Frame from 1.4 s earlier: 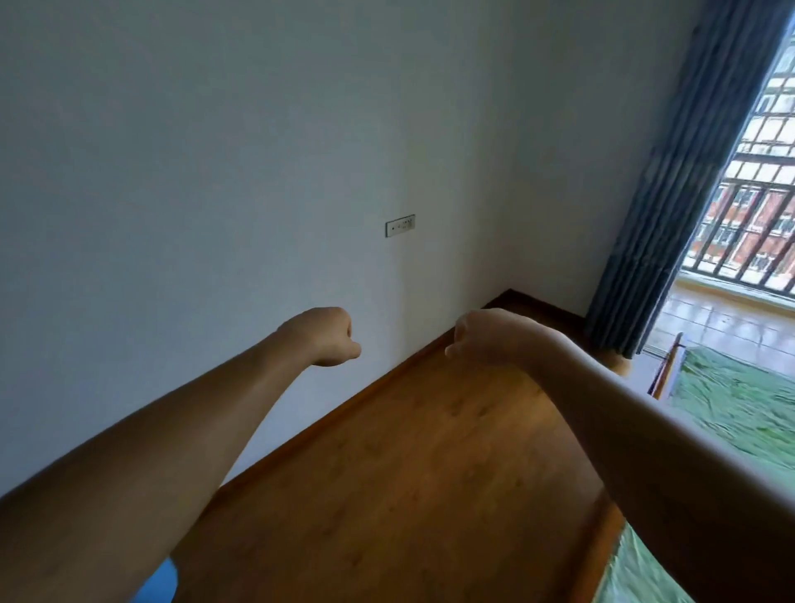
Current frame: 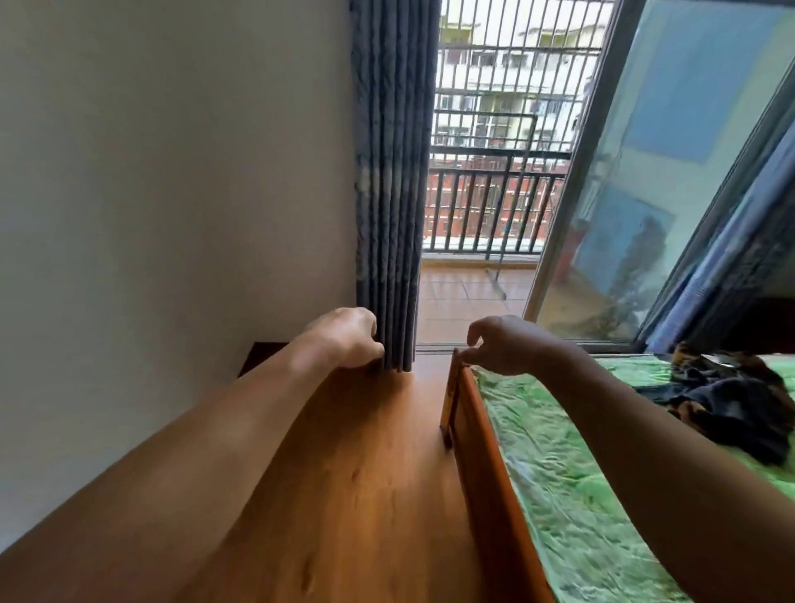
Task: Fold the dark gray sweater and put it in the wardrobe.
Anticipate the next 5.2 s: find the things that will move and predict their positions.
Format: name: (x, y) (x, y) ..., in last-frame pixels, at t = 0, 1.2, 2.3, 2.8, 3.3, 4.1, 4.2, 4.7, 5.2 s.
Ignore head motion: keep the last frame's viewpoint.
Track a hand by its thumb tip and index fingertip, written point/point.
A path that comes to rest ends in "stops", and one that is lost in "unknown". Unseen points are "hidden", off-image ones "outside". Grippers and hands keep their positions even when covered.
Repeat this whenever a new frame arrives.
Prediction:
dark gray sweater: (733, 410) (733, 410) (733, 410) (733, 410) (733, 410) (733, 410) (714, 399) (728, 375) (781, 310)
left hand: (380, 346)/(374, 341) (476, 197)/(475, 195) (611, 223)/(617, 225) (704, 254)/(711, 260) (779, 303)/outside (734, 377)/(752, 390) (734, 380)/(752, 391) (785, 371)/(787, 377) outside
right hand: (460, 352)/(474, 350) (508, 206)/(515, 209) (628, 236)/(632, 241) (704, 271)/(714, 282) (770, 307)/(777, 319) (752, 402)/(773, 410) (745, 407)/(757, 416) (766, 385)/(776, 399) outside

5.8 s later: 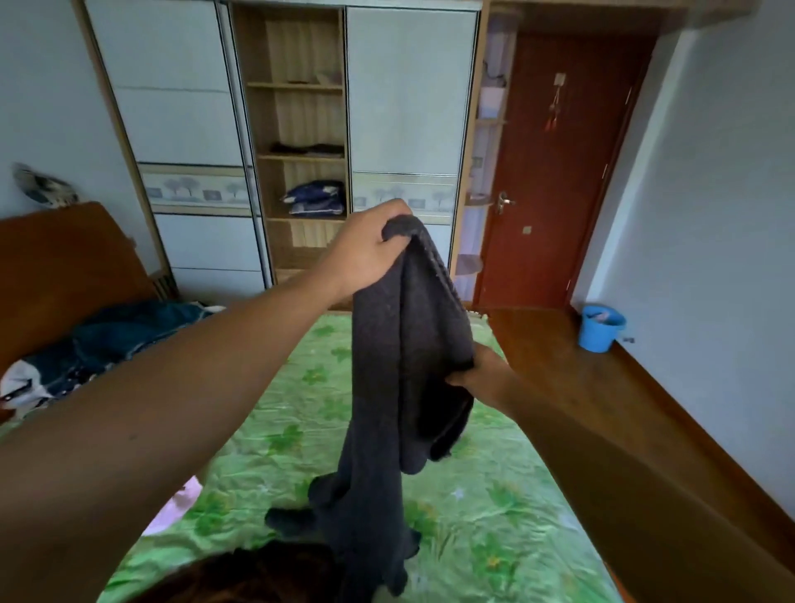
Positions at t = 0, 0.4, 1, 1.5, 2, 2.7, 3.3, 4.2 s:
dark gray sweater: (395, 392) (463, 379) (502, 386) (470, 400) (472, 280) (465, 482) (463, 542) (457, 514)
left hand: (404, 235)/(411, 232) (407, 251)/(409, 255) (429, 289)/(430, 286) (400, 300)/(396, 302) (395, 189)/(400, 188) (419, 571)/(418, 569) (438, 596)/(430, 585) (385, 455)/(376, 440)
right hand: (451, 385)/(448, 362) (587, 293)/(572, 289) (580, 291)/(600, 299) (538, 311)/(534, 310) (561, 194)/(556, 179) (524, 554)/(512, 545) (503, 599)/(500, 586) (404, 491)/(407, 456)

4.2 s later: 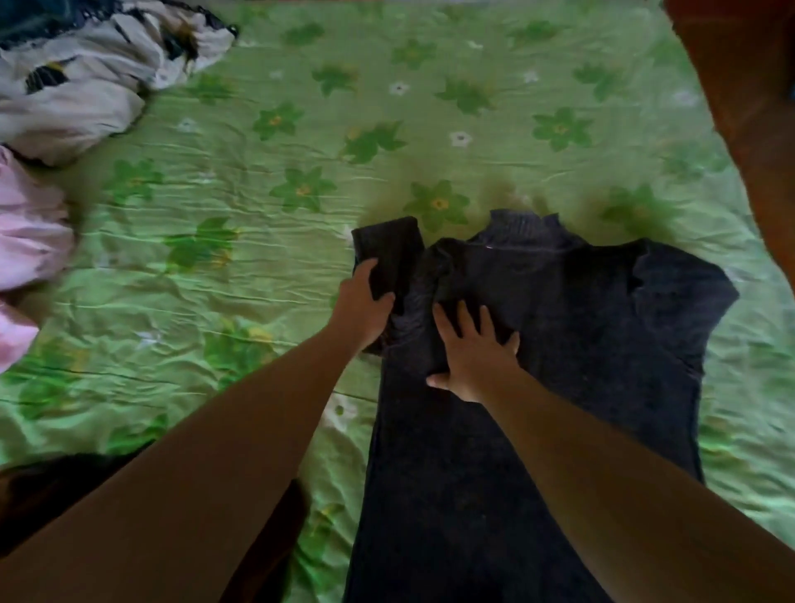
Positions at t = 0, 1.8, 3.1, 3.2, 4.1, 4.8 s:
dark gray sweater: (534, 429) (550, 584) (536, 536) (534, 517) (537, 474) (514, 484)
left hand: (390, 296)/(374, 262) outside/(427, 560) (430, 411)/(419, 374) (430, 387)/(421, 359) (431, 386)/(419, 337) (592, 391)/(596, 354)
right hand: (425, 371)/(439, 300) outside (495, 381)/(517, 360) (499, 337)/(521, 316) (448, 313)/(441, 281) (664, 335)/(664, 339)

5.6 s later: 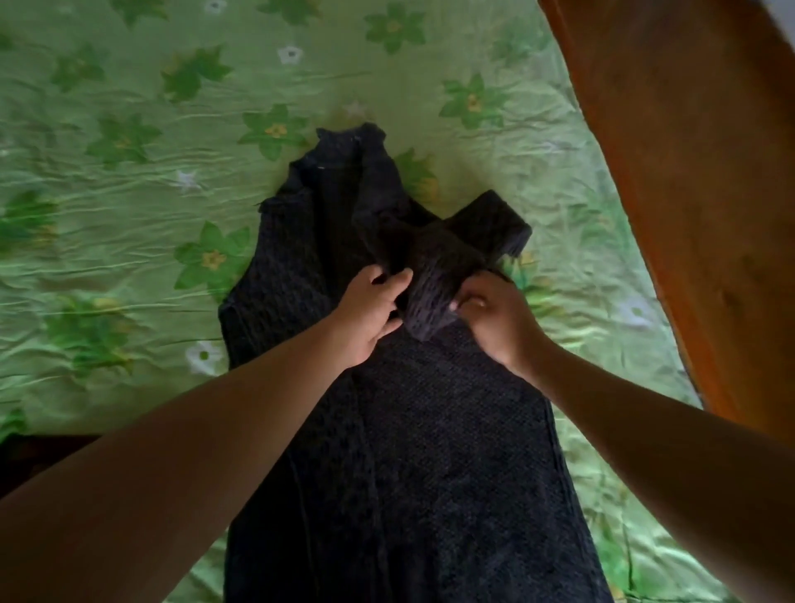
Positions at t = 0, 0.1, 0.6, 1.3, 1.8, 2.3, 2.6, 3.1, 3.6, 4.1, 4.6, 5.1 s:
dark gray sweater: (397, 398) (397, 397) (396, 420) (393, 460) (392, 448) (393, 441) (396, 438) (400, 442) (390, 389) (388, 361) (389, 359) (396, 404)
left hand: (409, 272)/(396, 269) (407, 287)/(379, 268) (404, 297)/(394, 287) (425, 553)/(443, 553) (387, 510)/(398, 471) (426, 482)/(422, 457) (413, 517)/(414, 489) (384, 380)/(369, 340) (381, 237)/(387, 211) (298, 205)/(297, 175) (287, 219)/(273, 193) (357, 371)/(326, 329)
right hand: (458, 304)/(451, 305) (481, 245)/(480, 251) (461, 403)/(437, 370) (440, 467)/(444, 463) (451, 473)/(462, 461) (461, 475)/(443, 467) (451, 529)/(451, 504) (459, 381)/(469, 376) (447, 279)/(445, 243) (443, 226)/(436, 200) (427, 203)/(435, 176) (407, 369)/(430, 321)

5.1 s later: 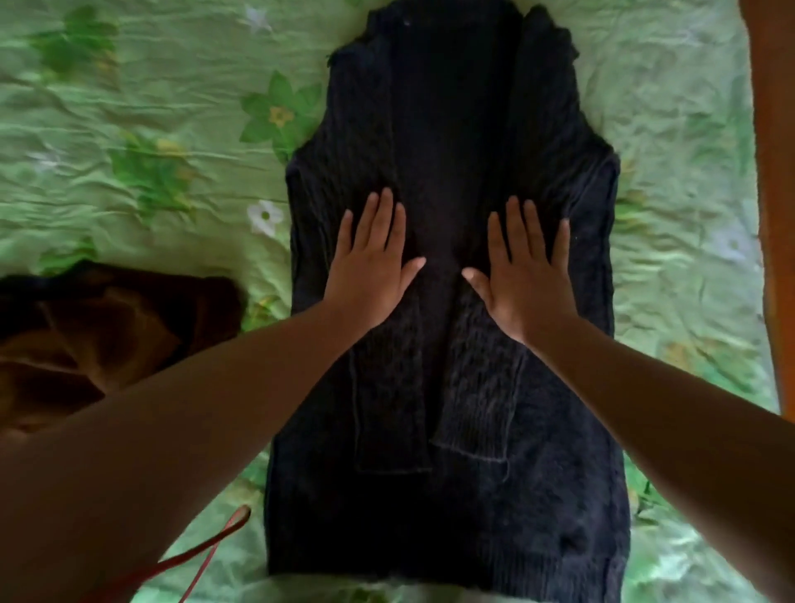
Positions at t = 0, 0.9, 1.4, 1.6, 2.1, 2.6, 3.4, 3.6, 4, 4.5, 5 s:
dark gray sweater: (450, 298) (448, 294) (449, 208) (449, 190) (444, 243) (447, 311) (446, 308) (444, 312) (444, 325) (444, 318) (448, 289)
left hand: (418, 258)/(390, 210) (364, 484)/(397, 451) (376, 222)/(397, 176) (367, 332)/(395, 265) (369, 385)/(387, 341) (360, 300)/(353, 235) (347, 347)/(367, 326) (346, 382)/(367, 357) (372, 420)/(366, 382) (378, 399)/(380, 360) (379, 288)/(384, 236)
right hand: (469, 265)/(500, 222) (505, 512)/(479, 475) (495, 209)/(511, 186) (512, 343)/(504, 273) (530, 384)/(508, 344) (545, 320)/(639, 272) (539, 308)/(520, 250) (539, 345)/(543, 316) (507, 404)/(525, 385) (504, 406)/(499, 383) (523, 300)/(515, 253)

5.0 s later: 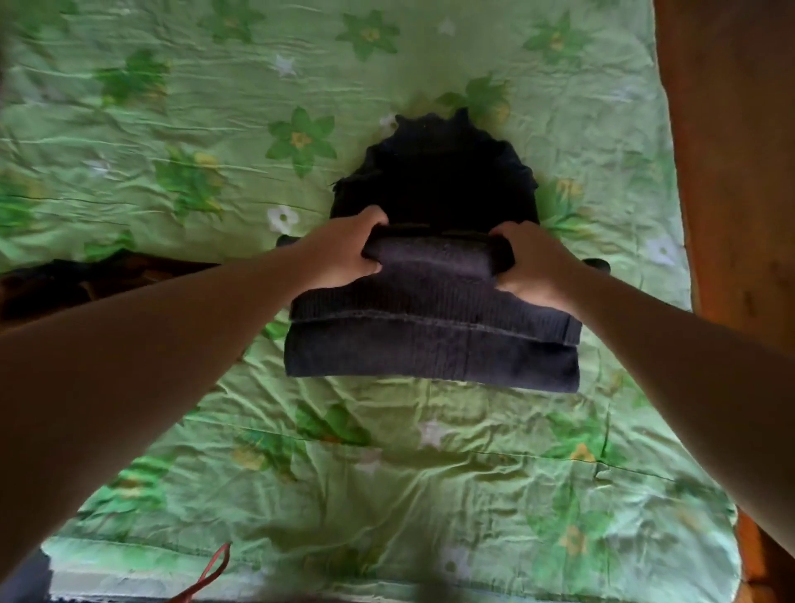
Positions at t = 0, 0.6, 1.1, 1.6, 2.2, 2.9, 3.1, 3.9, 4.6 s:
dark gray sweater: (435, 274) (435, 265) (437, 239) (437, 225) (437, 223) (439, 224) (433, 219) (487, 192) (509, 212)
left hand: (378, 269)/(384, 229) (382, 241)/(392, 214) (402, 172)/(395, 134) (391, 139)/(382, 100) (397, 210)/(390, 166) (345, 262)/(309, 218) (337, 257)/(312, 242) (519, 222)/(491, 194) (497, 274)/(479, 242)
right hand: (494, 283)/(488, 247) (489, 242)/(466, 216) (470, 171)/(478, 142) (471, 135)/(469, 101) (447, 211)/(460, 173) (411, 213)/(426, 201) (341, 186)/(306, 166) (514, 119)/(486, 109) (540, 151)/(548, 171)

